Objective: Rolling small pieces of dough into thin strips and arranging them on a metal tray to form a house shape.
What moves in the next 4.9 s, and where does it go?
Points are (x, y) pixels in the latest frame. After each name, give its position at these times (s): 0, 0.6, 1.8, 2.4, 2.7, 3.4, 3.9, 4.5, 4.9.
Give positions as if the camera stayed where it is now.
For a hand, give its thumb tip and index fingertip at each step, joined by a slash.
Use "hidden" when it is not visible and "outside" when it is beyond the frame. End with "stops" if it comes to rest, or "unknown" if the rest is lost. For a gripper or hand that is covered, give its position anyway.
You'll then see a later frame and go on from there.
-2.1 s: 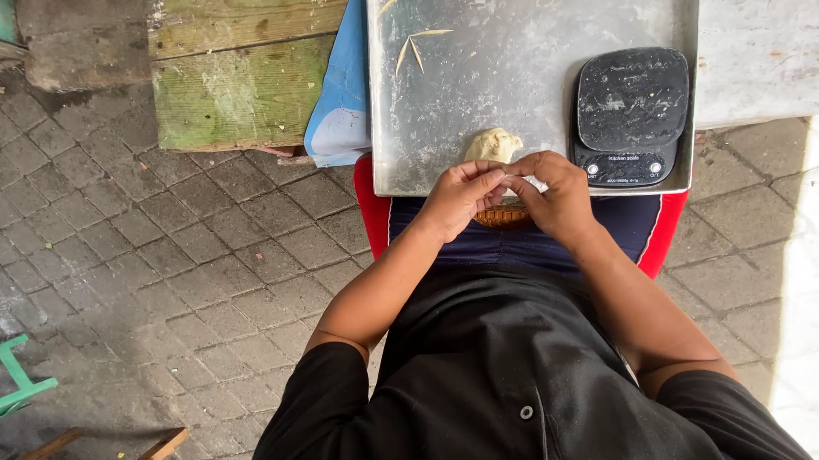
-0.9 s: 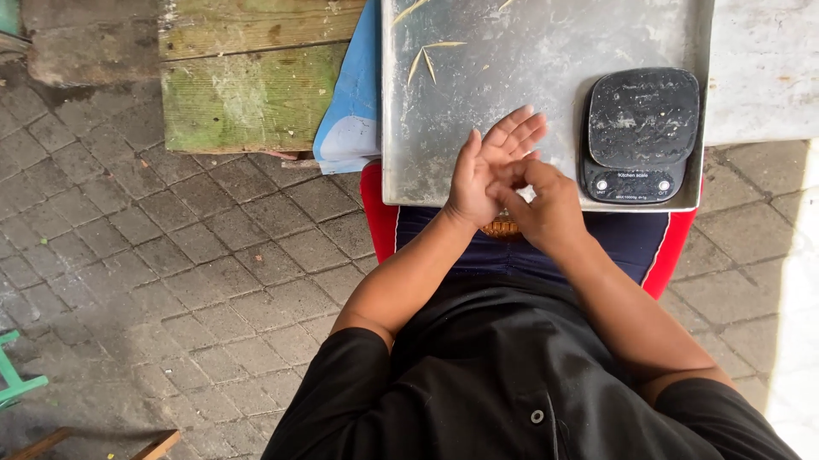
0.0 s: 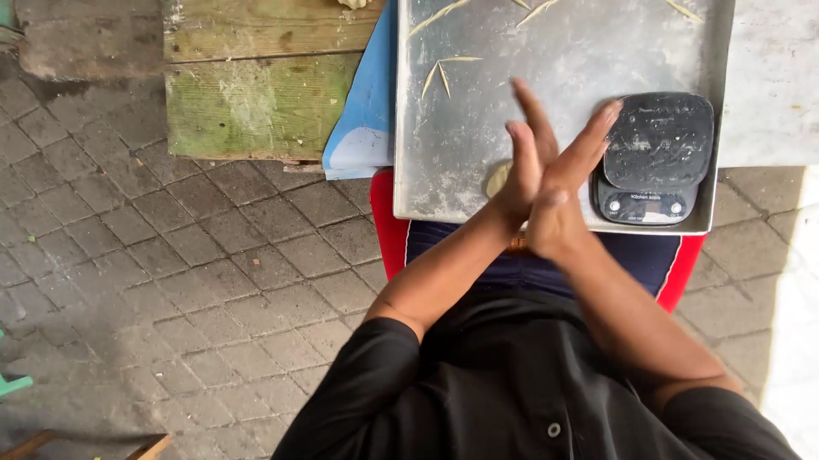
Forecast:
thin dough strip: hidden hidden (519, 160) (448, 127) (441, 99) (438, 95) (435, 93) (436, 90) (442, 90)
left hand: (529, 139)/(554, 98) (520, 120)/(582, 66) (462, 135)/(534, 113) (430, 123)/(433, 114) (393, 114)/(392, 104) (425, 100)/(413, 85) (425, 101)/(414, 77) (430, 98)/(424, 86) (432, 90)/(428, 90)
right hand: (543, 128)/(633, 90) (555, 90)/(657, 51) (527, 169)/(531, 169) (462, 131)/(465, 128) (459, 108)/(458, 103) (453, 98)/(462, 95) (448, 96)/(458, 94) (448, 92)/(455, 90) (463, 84)/(466, 81)

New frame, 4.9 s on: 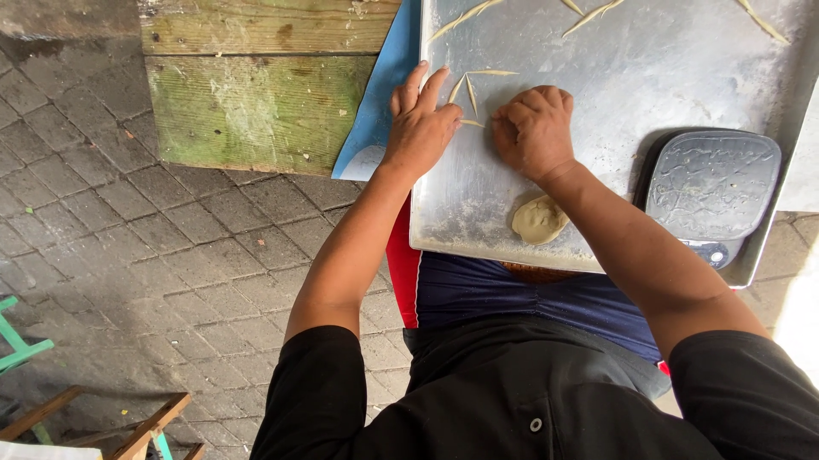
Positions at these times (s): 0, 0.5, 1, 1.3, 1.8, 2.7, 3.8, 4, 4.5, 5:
thin dough strip: (470, 123) (460, 120) (468, 127) (465, 174) (472, 156) (481, 130) (462, 121) (465, 120) (464, 121) (471, 121)
left hand: (459, 121)/(453, 122) (455, 124)/(456, 117) (427, 141)/(428, 116) (414, 143)/(500, 98) (448, 169)/(530, 103) (396, 110)/(397, 95) (448, 119)/(444, 125) stops
right hand: (495, 119)/(499, 116) (465, 126)/(467, 113) (477, 135)/(480, 131) (488, 184)/(483, 173) (539, 142)/(611, 57) (485, 143)/(490, 128) (473, 120)/(476, 119) (474, 124)/(483, 118) (478, 119)/(484, 119) (493, 128)/(499, 111)

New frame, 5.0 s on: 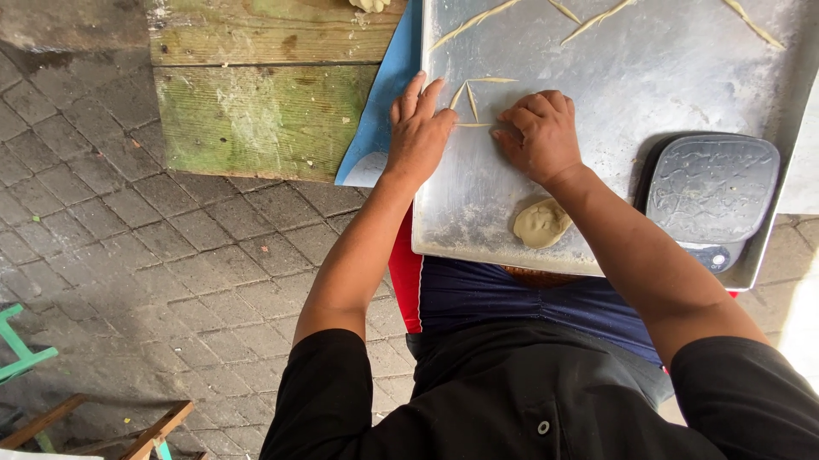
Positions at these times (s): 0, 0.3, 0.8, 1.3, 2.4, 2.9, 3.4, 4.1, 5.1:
thin dough strip: hidden hidden hidden hidden hidden (710, 199) (597, 270) (559, 296) (570, 322)
round lump of dough: (541, 222) (541, 222) (541, 222) (563, 217) (559, 212) (554, 222) (542, 221) stops
left hand: (451, 122)/(447, 129) (451, 122)/(446, 128) (455, 127)/(450, 125) (572, 237)/(577, 205) (573, 226)/(574, 210) (568, 232)/(570, 204) (588, 265)/(586, 260) (534, 232)/(616, 220) (595, 215)/(632, 150)
right hand: (494, 132)/(500, 115) (486, 131)/(490, 123) (517, 136)/(519, 139) (574, 218)/(577, 212) (594, 217)/(593, 212) (716, 201)/(726, 192) (600, 287)/(617, 303) (555, 295)/(558, 290) (606, 259)/(760, 200)

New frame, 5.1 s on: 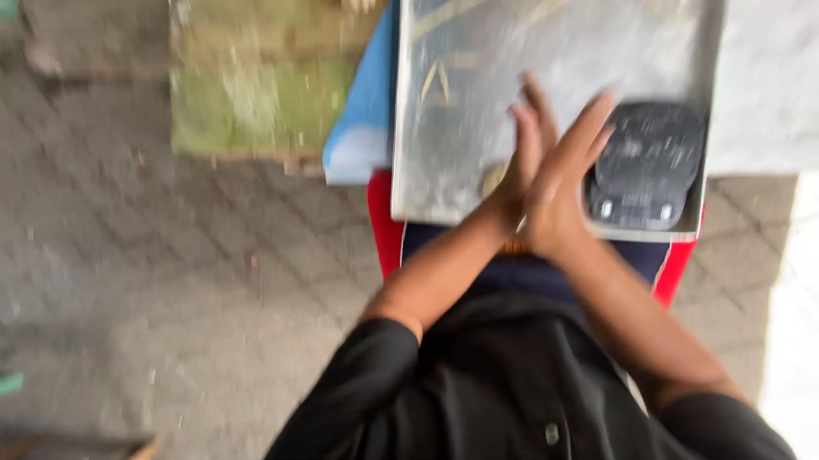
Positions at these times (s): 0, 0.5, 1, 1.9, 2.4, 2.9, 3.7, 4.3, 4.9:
thin dough strip: (521, 225) (519, 184) (518, 141) (472, 103) (461, 99) (462, 97) (468, 98) (475, 98) (475, 98)
left hand: (534, 128)/(563, 82) (483, 138)/(543, 73) (445, 108)/(539, 64) (428, 98)/(431, 88) (450, 105)/(455, 88) (455, 97)/(452, 98) (456, 98)/(454, 96) (411, 121)/(424, 102) (462, 134)/(452, 109)
right hand: (532, 128)/(644, 70) (513, 113)/(596, 42) (614, 92)/(613, 19) (474, 102)/(478, 98) (465, 93)/(466, 95) (465, 92)/(468, 91) (472, 93)/(477, 88) (547, 79)/(546, 75) (493, 120)/(499, 107)

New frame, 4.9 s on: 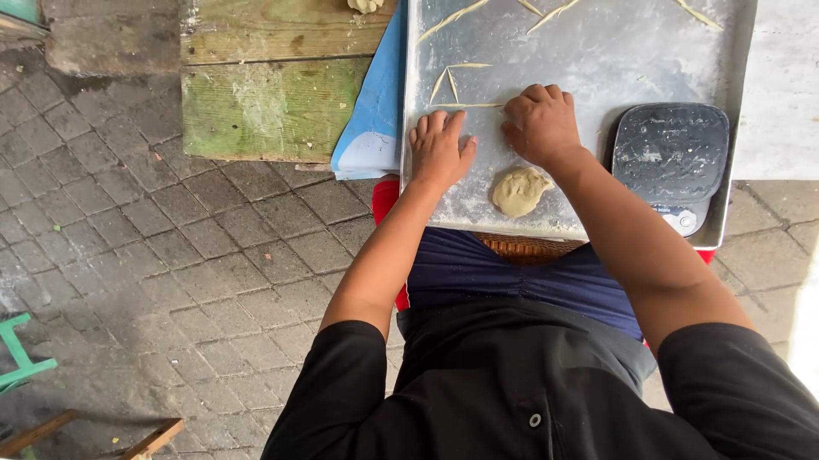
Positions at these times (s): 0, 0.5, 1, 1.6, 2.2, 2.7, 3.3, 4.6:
thin dough strip: hidden hidden hidden (551, 184) (646, 161) (649, 162) (524, 212) (519, 214)
round lump of dough: (520, 192) (520, 192) (527, 188) (536, 184) (537, 187) (528, 195) hidden hidden
left hand: (473, 142)/(463, 117) (491, 164)/(486, 138) (543, 199)/(545, 174) (548, 193)/(546, 181) (547, 197)/(545, 178) (538, 182)/(545, 163) (485, 147)/(570, 128) (485, 159)/(557, 153)
right hand: (506, 128)/(511, 114) (541, 161)/(538, 152) (549, 185)/(551, 182) (557, 189)/(557, 181) (643, 171)/(647, 169) (630, 162)/(630, 163) (533, 217)/(522, 201) (524, 213)/(521, 207)

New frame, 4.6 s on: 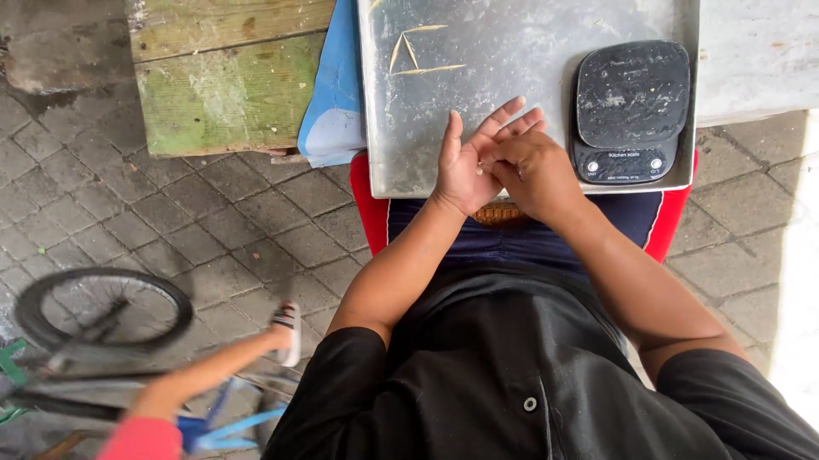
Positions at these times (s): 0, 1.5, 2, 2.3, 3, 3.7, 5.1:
thin dough strip: (484, 167) hidden (502, 116) (484, 114) (448, 40) (447, 34) (459, 45)
left hand: (444, 115)/(514, 101) (527, 86)/(521, 40) (446, 66)/(551, 20) (440, 56)/(543, 20) (404, 25)/(412, 19) (418, 30)/(444, 18) (425, 37)/(451, 26)
right hand: (488, 165)/(484, 160) (563, 56)/(613, 15) (637, 42)/outside (513, 104)/(516, 86) (464, 38)/(470, 47) (446, 42)/(459, 49) (477, 28)/(471, 47)

